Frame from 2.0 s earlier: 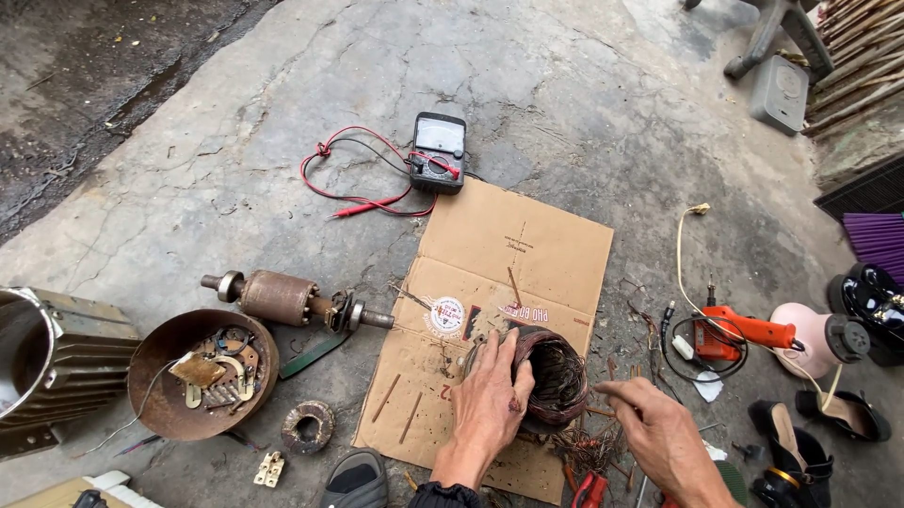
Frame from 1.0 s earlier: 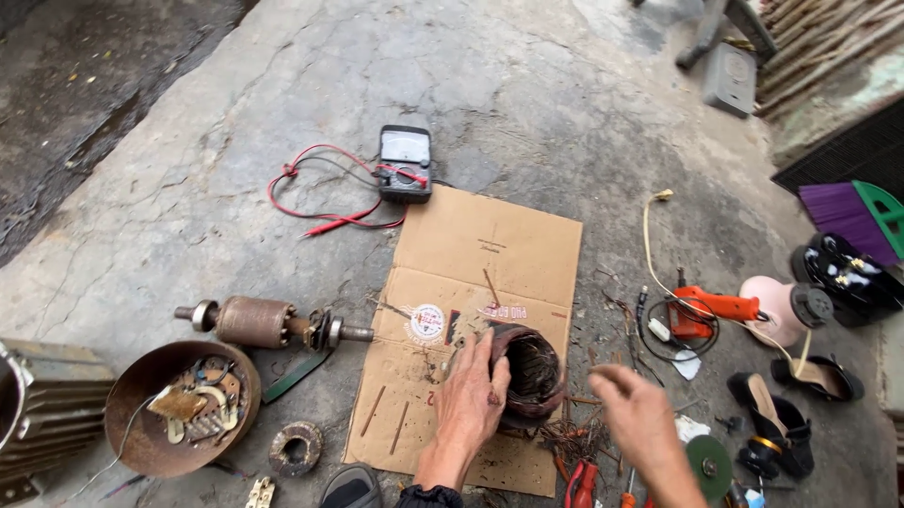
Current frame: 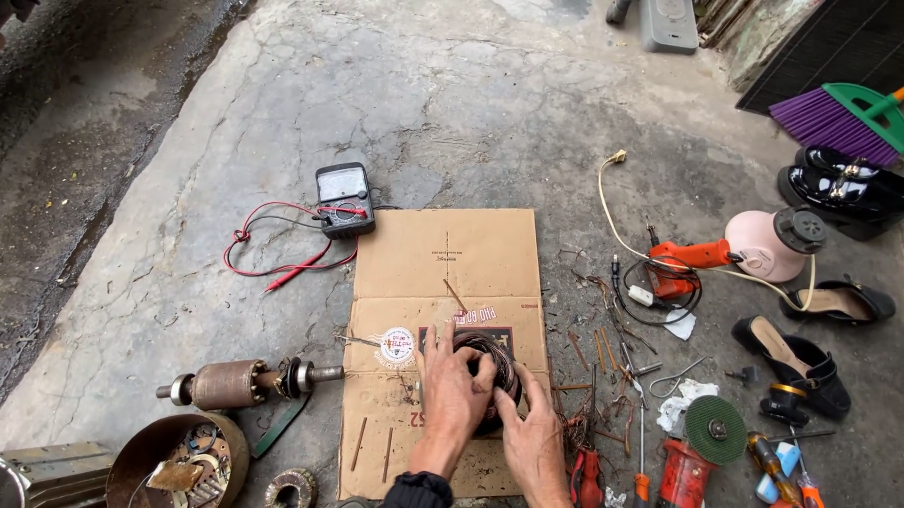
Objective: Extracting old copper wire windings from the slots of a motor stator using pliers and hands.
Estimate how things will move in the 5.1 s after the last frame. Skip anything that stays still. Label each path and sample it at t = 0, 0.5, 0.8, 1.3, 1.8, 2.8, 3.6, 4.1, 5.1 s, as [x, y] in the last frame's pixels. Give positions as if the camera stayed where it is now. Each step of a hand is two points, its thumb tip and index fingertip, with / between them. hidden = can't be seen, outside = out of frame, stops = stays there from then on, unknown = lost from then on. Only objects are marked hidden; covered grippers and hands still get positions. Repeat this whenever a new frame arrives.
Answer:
motor stator with copper windings: [483, 378] [485, 381] [490, 382] [486, 384] [481, 382] [484, 383] [474, 383] [472, 386] [479, 397]
left hand: [485, 365]/[485, 365] [462, 368]/[459, 354] [487, 377]/[485, 370] [460, 391]/[466, 387] [478, 386]/[477, 384] [486, 375]/[484, 381] [477, 449]/[448, 333] [476, 452]/[446, 335] [477, 391]/[475, 397]
right hand: [501, 397]/[518, 368] [512, 394]/[520, 361] [510, 392]/[521, 361] [515, 394]/[522, 364] [512, 393]/[521, 368] [518, 394]/[525, 371] [513, 392]/[502, 354] [490, 384]/[509, 367] [525, 412]/[528, 400]

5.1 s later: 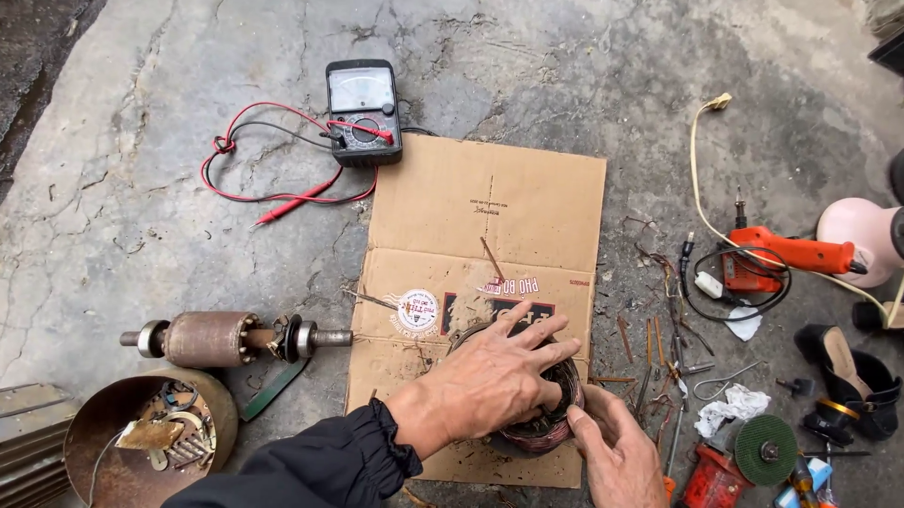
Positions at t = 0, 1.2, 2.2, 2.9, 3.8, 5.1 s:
left hand: [540, 406]/[533, 406] [541, 406]/[543, 399] [530, 402]/[553, 355] [522, 403]/[549, 393] [531, 397]/[547, 364] [538, 406]/[537, 398]
right hand: [578, 417]/[578, 395] [582, 432]/[589, 410] [546, 422]/[550, 411] [576, 409]/[577, 397] [579, 397]/[594, 381] [580, 403]/[588, 383]

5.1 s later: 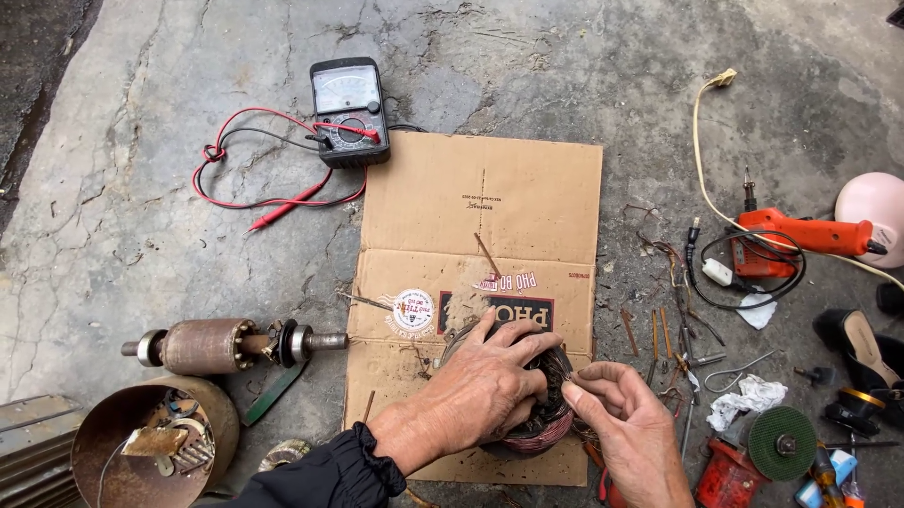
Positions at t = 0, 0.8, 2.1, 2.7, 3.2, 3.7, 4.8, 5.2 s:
left hand: [527, 404]/[527, 396] [537, 398]/[536, 392] [512, 411]/[527, 397] [529, 402]/[533, 388] [541, 395]/[546, 386] [527, 398]/[535, 384] [525, 401]/[528, 397] [531, 409]/[535, 400]
right hand: [574, 398]/[583, 377] [568, 398]/[575, 388] [573, 407]/[580, 389] [570, 416]/[581, 387] [568, 410]/[579, 387] [566, 400]/[593, 377] [572, 416]/[593, 396] [581, 414]/[600, 391]

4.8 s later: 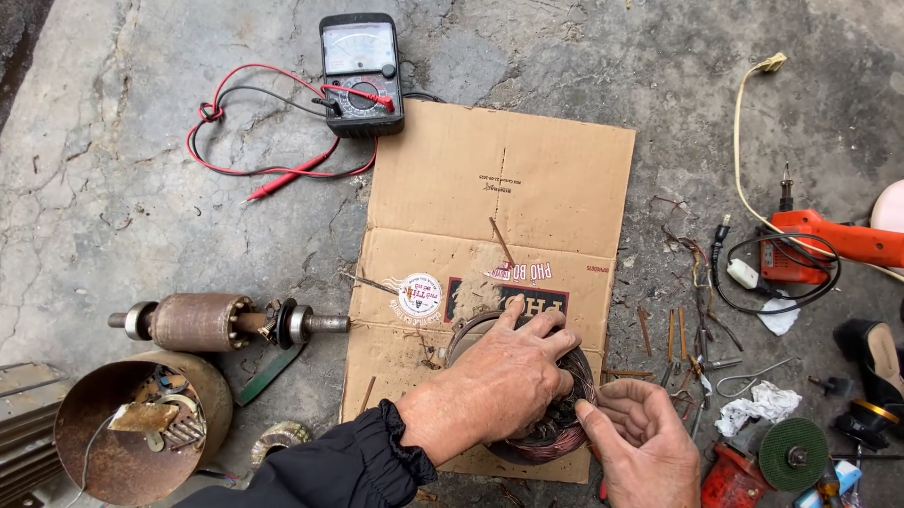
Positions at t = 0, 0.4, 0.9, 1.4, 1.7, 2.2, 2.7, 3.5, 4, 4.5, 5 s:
left hand: [541, 399]/[544, 395] [548, 408]/[551, 399] [549, 405]/[551, 397] [550, 407]/[550, 402] [548, 404]/[549, 401] [544, 404]/[550, 395] [555, 411]/[555, 401] [540, 400]/[535, 393] [533, 406]/[539, 391] [535, 392]/[539, 374] [542, 382]/[560, 347]
right hand: [586, 415]/[609, 395] [595, 414]/[616, 391] [597, 413]/[620, 387] [597, 413]/[619, 388] [600, 410]/[621, 386] [596, 412]/[620, 388] [598, 411]/[621, 387] [612, 422]/[631, 397] [596, 413]/[611, 376] outside/[636, 480] [652, 501]/[645, 492]

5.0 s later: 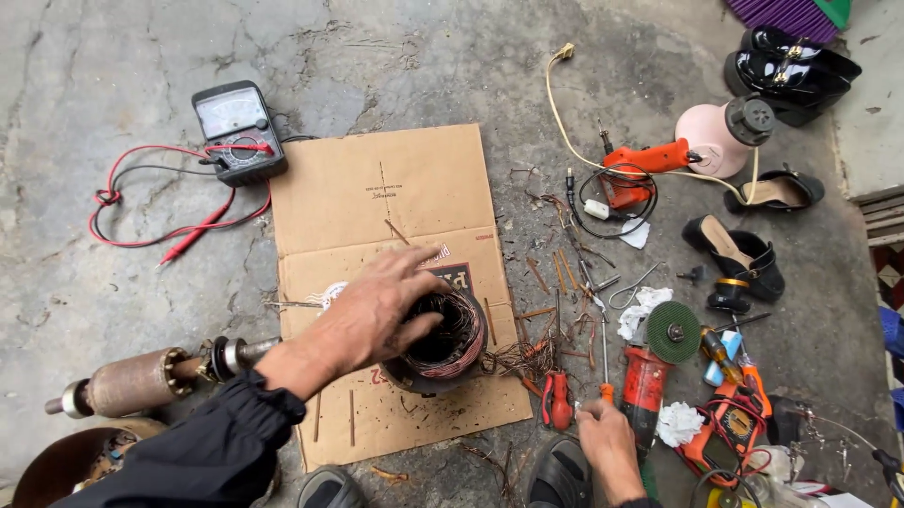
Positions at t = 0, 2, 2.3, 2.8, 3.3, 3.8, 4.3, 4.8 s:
motor stator with copper windings: [435, 336] [420, 333] [417, 333] [418, 330] [417, 327] [416, 328] [417, 329] [410, 337]
red-handled long-nose pliers: [548, 392] [561, 381] [512, 367] [514, 339] [475, 333] [455, 336] [451, 337] [434, 328]
left hand: [433, 323]/[440, 291] [380, 302]/[385, 296] [379, 305]/[383, 296] [383, 298]/[384, 295] [385, 296]/[385, 292] [383, 298]/[383, 293] [383, 299]/[386, 292] [397, 309]/[381, 288]
right hand: [586, 418]/[582, 415] [584, 408]/[575, 406] [549, 393]/[555, 418] [581, 340]/[565, 309] [534, 312]/[538, 292] [510, 322]/[510, 309] [508, 323]/[508, 309] [426, 319]/[433, 315]

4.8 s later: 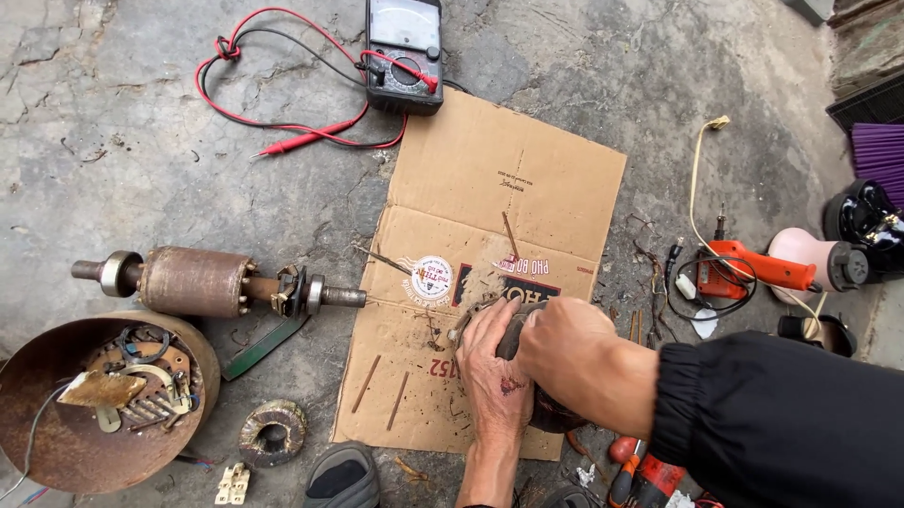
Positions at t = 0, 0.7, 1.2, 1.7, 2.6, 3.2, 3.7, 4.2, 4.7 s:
motor stator with copper windings: [544, 370] [558, 362] [557, 358] [566, 359] [537, 367] [535, 364] [512, 360] [538, 361] [543, 348]
red-handled long-nose pliers: [609, 384] [611, 368] [647, 398] [588, 464] [542, 435] stops
bent metal wire hook: hidden hidden hidden hidden [707, 390] [655, 374] [678, 366] [670, 364] [730, 407]
left hand: [544, 337]/[518, 302] [540, 317]/[519, 300] [539, 316]/[518, 299] [542, 312]/[526, 297] [503, 319]/[493, 302] [484, 317]/[486, 299] [470, 315]/[472, 295] [502, 308]/[494, 294] [505, 298]/[499, 288]
right hand: [560, 355]/[562, 351] [682, 368]/[695, 362] [732, 426]/[692, 380] [580, 473]/[573, 468] [695, 396]/[696, 391] [679, 359]/[682, 366] [707, 354]/[702, 361] [689, 337]/[682, 353] [716, 363]/[719, 355]

